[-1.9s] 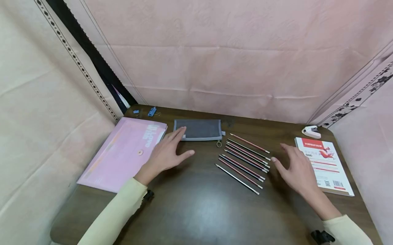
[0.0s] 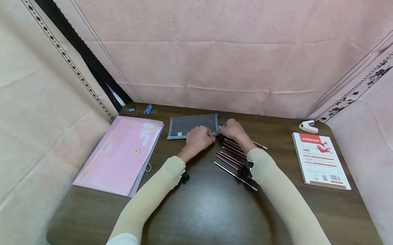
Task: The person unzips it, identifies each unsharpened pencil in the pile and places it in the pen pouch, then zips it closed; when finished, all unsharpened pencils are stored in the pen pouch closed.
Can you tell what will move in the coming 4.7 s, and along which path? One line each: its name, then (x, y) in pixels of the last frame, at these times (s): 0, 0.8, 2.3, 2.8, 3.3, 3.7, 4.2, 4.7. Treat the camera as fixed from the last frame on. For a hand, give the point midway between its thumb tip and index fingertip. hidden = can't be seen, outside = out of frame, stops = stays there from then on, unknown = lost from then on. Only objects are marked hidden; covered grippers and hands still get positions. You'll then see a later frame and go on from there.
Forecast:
gray mesh pen pouch: (193, 126) (193, 125) (201, 127) (202, 129) (203, 128) (202, 131) (191, 142) (191, 146)
left hand: (211, 139) (199, 135) (172, 149) (195, 138) (203, 139) (197, 139) (189, 139) (194, 143)
right hand: (219, 133) (219, 129) (228, 127) (227, 128) (226, 130) (223, 129) (232, 128) (252, 136)

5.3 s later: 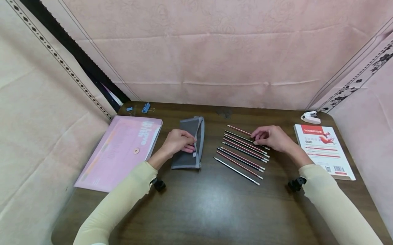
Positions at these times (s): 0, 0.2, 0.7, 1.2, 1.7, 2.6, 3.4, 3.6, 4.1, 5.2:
dark striped unsharpened pencil: (247, 140) (247, 140) (247, 140) (246, 141) (247, 128) (217, 129) (199, 135) (198, 136) hidden hidden
right hand: (253, 140) (252, 141) (251, 143) (252, 142) (250, 133) (214, 130) (198, 141) (198, 142) (209, 137) (248, 146)

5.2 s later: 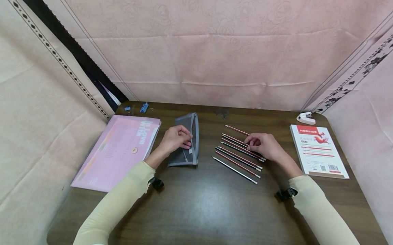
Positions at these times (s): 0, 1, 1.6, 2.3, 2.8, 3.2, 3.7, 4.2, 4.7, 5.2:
red and black striped unsharpened pencil: (243, 144) (243, 145) (243, 145) (245, 141) (232, 125) (213, 125) (198, 134) hidden hidden hidden
right hand: (246, 145) (245, 146) (244, 146) (244, 141) (231, 128) (209, 128) (194, 140) (197, 135) (230, 136) (241, 145)

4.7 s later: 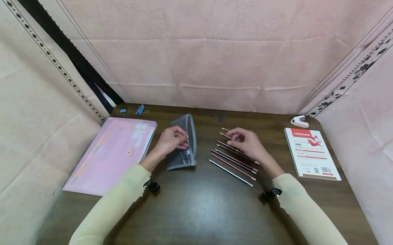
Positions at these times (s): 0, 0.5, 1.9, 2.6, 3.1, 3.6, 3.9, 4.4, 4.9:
red striped unsharpened pencil: (238, 152) (238, 152) (238, 151) (237, 135) (217, 125) (197, 133) (194, 135) hidden hidden
right hand: (226, 139) (237, 147) (236, 149) (234, 134) (216, 123) (194, 134) (192, 136) (193, 134) (224, 139)

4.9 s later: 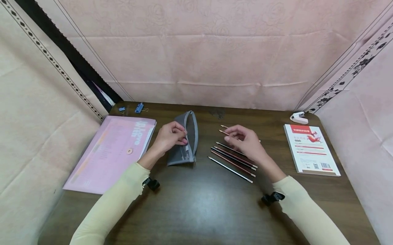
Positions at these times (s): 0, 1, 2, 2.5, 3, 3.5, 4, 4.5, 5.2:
dark blue striped unsharpened pencil: (233, 159) (233, 159) (234, 158) (234, 157) (233, 158) (234, 153) (232, 141) (212, 122) (193, 130)
right hand: (224, 136) (235, 159) (233, 158) (232, 157) (232, 157) (233, 155) (231, 141) (210, 121) (190, 134)

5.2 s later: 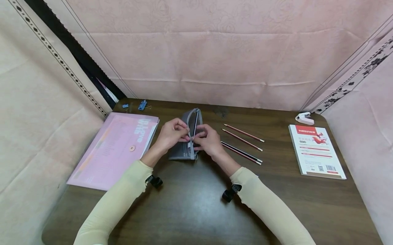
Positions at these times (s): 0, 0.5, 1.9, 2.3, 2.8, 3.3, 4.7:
red striped unsharpened pencil: hidden hidden (236, 163) (236, 164) (235, 153) (225, 123) (195, 134)
right hand: (192, 133) (207, 128) (231, 162) (231, 162) (231, 153) (223, 120) (194, 128)

